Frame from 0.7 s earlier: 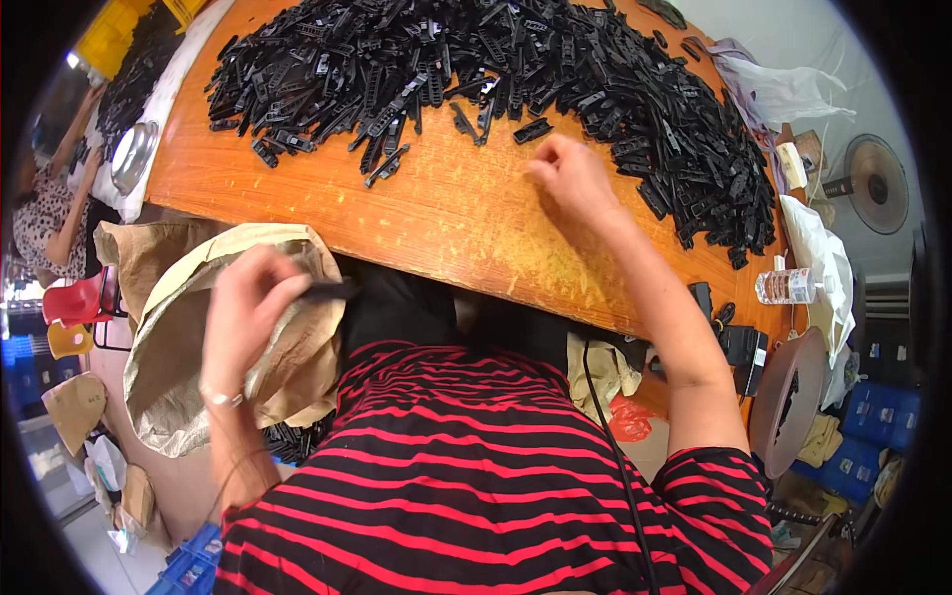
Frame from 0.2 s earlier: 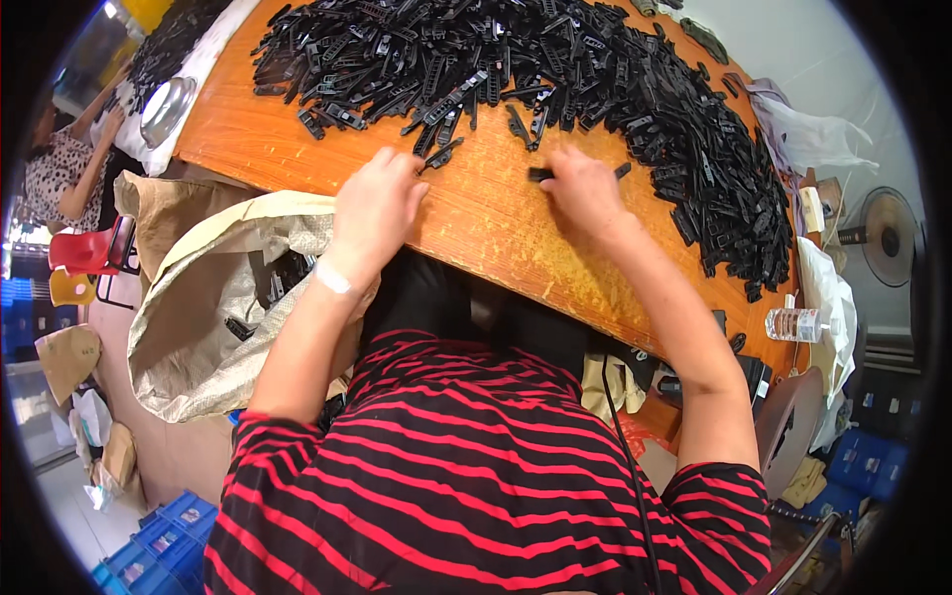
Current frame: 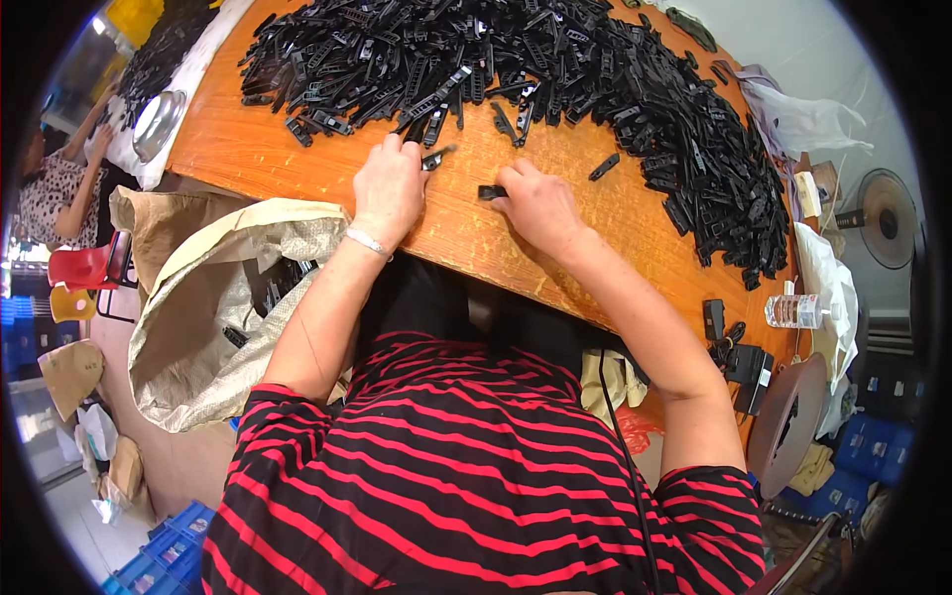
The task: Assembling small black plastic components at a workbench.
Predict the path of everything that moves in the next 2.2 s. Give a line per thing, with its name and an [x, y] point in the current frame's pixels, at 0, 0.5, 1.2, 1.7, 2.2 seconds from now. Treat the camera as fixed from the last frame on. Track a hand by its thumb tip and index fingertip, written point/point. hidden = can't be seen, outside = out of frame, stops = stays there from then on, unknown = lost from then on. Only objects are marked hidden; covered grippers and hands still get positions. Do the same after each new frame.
black plastic clip base piece: [495, 192] [499, 194] [495, 198] [494, 202] [363, 263]
black plastic clip top piece: [436, 158] [480, 176] [493, 189] [494, 193] [365, 256]
left hand: [423, 174]/[415, 157] [477, 186]/[470, 169] [479, 182]/[470, 183] [476, 188]/[462, 189] [330, 257]/[318, 256]
right hand: [495, 200]/[508, 186] [505, 163]/[507, 167] [506, 185]/[517, 190] [503, 193]/[520, 199] [573, 175]/[581, 177]

